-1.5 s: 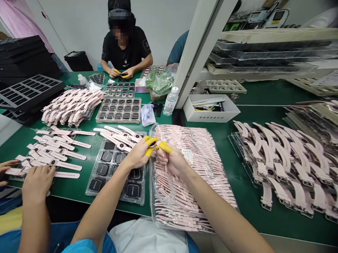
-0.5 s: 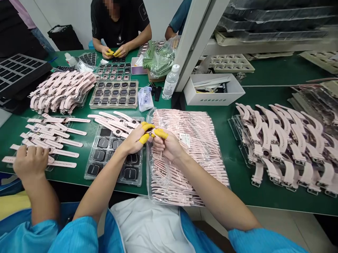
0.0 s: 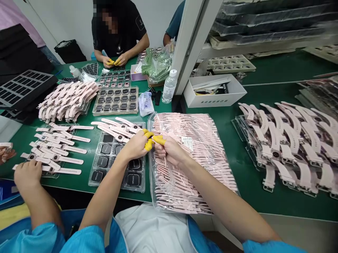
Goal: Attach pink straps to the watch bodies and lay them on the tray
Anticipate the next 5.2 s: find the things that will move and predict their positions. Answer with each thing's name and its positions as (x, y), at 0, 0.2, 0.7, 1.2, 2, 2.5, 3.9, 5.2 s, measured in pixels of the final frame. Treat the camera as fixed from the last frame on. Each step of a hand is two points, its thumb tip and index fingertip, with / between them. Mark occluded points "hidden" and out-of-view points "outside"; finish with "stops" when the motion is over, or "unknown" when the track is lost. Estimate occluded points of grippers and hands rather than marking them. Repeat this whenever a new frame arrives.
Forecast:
black smartwatch body: (151, 138) (151, 137) (122, 125) (149, 137) (150, 135) (152, 139) (153, 137) (127, 134)
pink watch strap: (157, 143) (157, 142) (140, 137) (152, 152) (153, 152) (151, 154) (150, 157) (145, 142)
pink watch strap: hidden hidden (165, 151) (159, 141) (159, 141) (159, 145) (159, 145) (110, 131)
left hand: (151, 141)/(156, 137) (151, 139)/(155, 132) (128, 121)/(127, 119) (148, 139)/(158, 133) (149, 139)/(159, 130) (151, 142)/(158, 134) (155, 144)/(157, 134) (101, 137)/(103, 136)
right hand: (151, 138)/(156, 142) (152, 135)/(154, 141) (150, 138)/(152, 146) (150, 139)/(155, 144) (153, 137)/(157, 141) (151, 139)/(155, 142) (151, 143)/(158, 148) (168, 140)/(174, 137)

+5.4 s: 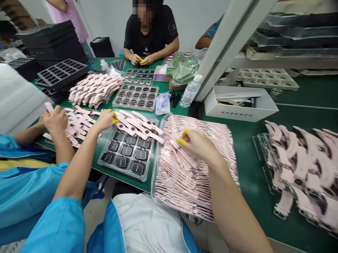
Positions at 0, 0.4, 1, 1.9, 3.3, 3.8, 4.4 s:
black smartwatch body: (131, 140) (139, 142) (147, 134) (157, 130) (160, 135) stops
pink watch strap: hidden hidden (176, 138) (171, 143) (166, 138) (164, 139) (166, 142)
left hand: (118, 121)/(117, 121) (143, 146)/(144, 145) (149, 136)/(149, 137) (158, 130)/(160, 125) (159, 135)/(168, 128) (157, 138)/(164, 135) (159, 136)/(163, 130)
right hand: (179, 140)/(184, 142) (178, 136)/(177, 132) (173, 136)/(171, 135) (174, 126)/(169, 134) (164, 131)/(165, 138) (161, 133)/(162, 140) (162, 131)/(162, 139)

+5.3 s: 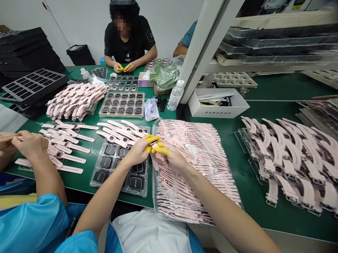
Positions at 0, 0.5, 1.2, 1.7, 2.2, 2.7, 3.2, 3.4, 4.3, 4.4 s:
black smartwatch body: (153, 144) (152, 142) (154, 145) (154, 145) (152, 145) (151, 140) (138, 136) (136, 144) (138, 152) (138, 152)
pink watch strap: (155, 161) (154, 158) (155, 160) (155, 160) (155, 160) (151, 162) (123, 135) (119, 140) (123, 144) (123, 144)
pink watch strap: (162, 150) (162, 148) (162, 151) (163, 151) (162, 152) (162, 145) (151, 142) (150, 150) (152, 159) (152, 159)
left hand: (150, 147)/(162, 138) (152, 143)/(160, 137) (154, 148)/(160, 141) (153, 147)/(161, 138) (152, 148)/(161, 140) (153, 145)/(157, 134) (144, 141)/(145, 131) (126, 147)/(130, 144) (122, 155)/(122, 154) (122, 155)/(122, 154)
right hand: (154, 147)/(155, 152) (155, 145)/(157, 148) (154, 145)/(157, 148) (157, 144)/(160, 149) (155, 146)/(158, 149) (156, 143)/(158, 147) (155, 146)/(157, 151) (155, 154)/(157, 160) (169, 143)/(171, 144) (172, 144)/(174, 143)

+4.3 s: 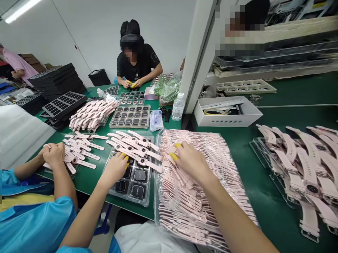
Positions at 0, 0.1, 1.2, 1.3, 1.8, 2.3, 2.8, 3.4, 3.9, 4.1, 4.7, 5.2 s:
black smartwatch body: (125, 159) (126, 159) (152, 145) (153, 145) (160, 152) (161, 151) (162, 154) (159, 153) (143, 141) (131, 139) (159, 151) (161, 153)
pink watch strap: hidden hidden (168, 159) (163, 162) (159, 161) (161, 158) (164, 164) (161, 160) (152, 153) (146, 152) (158, 166) (158, 170)
left hand: (127, 162)/(127, 162) (127, 163)/(128, 161) (156, 147)/(155, 143) (155, 147)/(156, 142) (156, 156)/(167, 148) (159, 155)/(166, 146) (162, 157)/(166, 153) (159, 154)/(165, 152) (146, 141)/(145, 139) (137, 135)/(136, 134) (155, 155)/(165, 147) (159, 155)/(165, 148)
right hand: (171, 153)/(174, 153) (175, 153)/(177, 152) (168, 143)/(165, 152) (161, 148)/(160, 155) (156, 152)/(160, 159) (159, 150)/(166, 157) (159, 152)/(166, 159) (158, 151)/(164, 159) (154, 152)/(155, 163) (154, 154)/(158, 162) (156, 151)/(161, 158) (158, 151)/(167, 162)

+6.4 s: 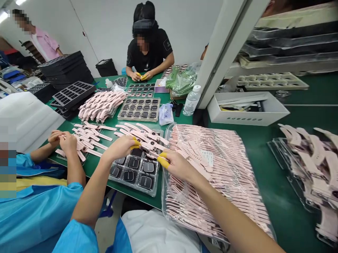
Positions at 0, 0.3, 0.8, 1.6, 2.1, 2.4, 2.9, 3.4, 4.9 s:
black smartwatch body: (145, 149) (141, 152) (136, 151) (136, 149) (136, 149) (136, 149) (136, 149) (136, 149) hidden
pink watch strap: (129, 143) (127, 146) (123, 145) (123, 142) (123, 142) (123, 142) hidden hidden hidden
pink watch strap: (158, 156) (154, 159) (150, 158) (148, 156) (148, 156) (148, 156) (148, 156) (148, 156) hidden
black smartwatch body: hidden hidden hidden (121, 157) (121, 157) (121, 157) (121, 157) (122, 156) (164, 141)
left hand: (135, 146)/(140, 147) (130, 147)/(135, 150) (129, 149)/(131, 151) (122, 149)/(123, 146) (121, 148)/(120, 150) (125, 150)/(121, 149) (123, 149)/(124, 146) (123, 150)/(125, 148) (165, 147)/(174, 137)
right hand: (159, 158)/(161, 165) (158, 161)/(157, 164) (156, 162)/(152, 160) (190, 142)/(190, 140) (185, 155)/(190, 155) (189, 151)/(191, 156) (188, 149)/(191, 148) (190, 149)/(194, 152) (164, 153)/(166, 150)

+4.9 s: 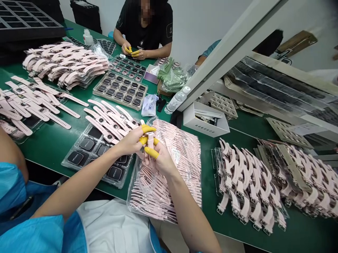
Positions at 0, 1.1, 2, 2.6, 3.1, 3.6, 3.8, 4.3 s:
black smartwatch body: (147, 134) (148, 138) (135, 128) (145, 139) (146, 139) (146, 142) (147, 142) (131, 136)
pink watch strap: (151, 144) (155, 149) (147, 145) (141, 155) (142, 156) (141, 157) (141, 160) (112, 124)
pink watch strap: hidden hidden hidden (151, 146) (152, 147) (151, 150) (153, 150) (141, 148)
left hand: (143, 139)/(156, 131) (149, 142)/(153, 138) (145, 130)/(141, 127) (142, 143)/(155, 135) (144, 142)/(155, 136) (146, 148)/(152, 140) (147, 146)/(153, 139) (118, 129)/(122, 128)
right hand: (144, 146)/(145, 143) (154, 139)/(153, 147) (149, 141)/(147, 156) (147, 142)/(146, 148) (149, 140)/(151, 151) (149, 141)/(152, 152) (149, 140)/(151, 150) (143, 145)/(142, 148)

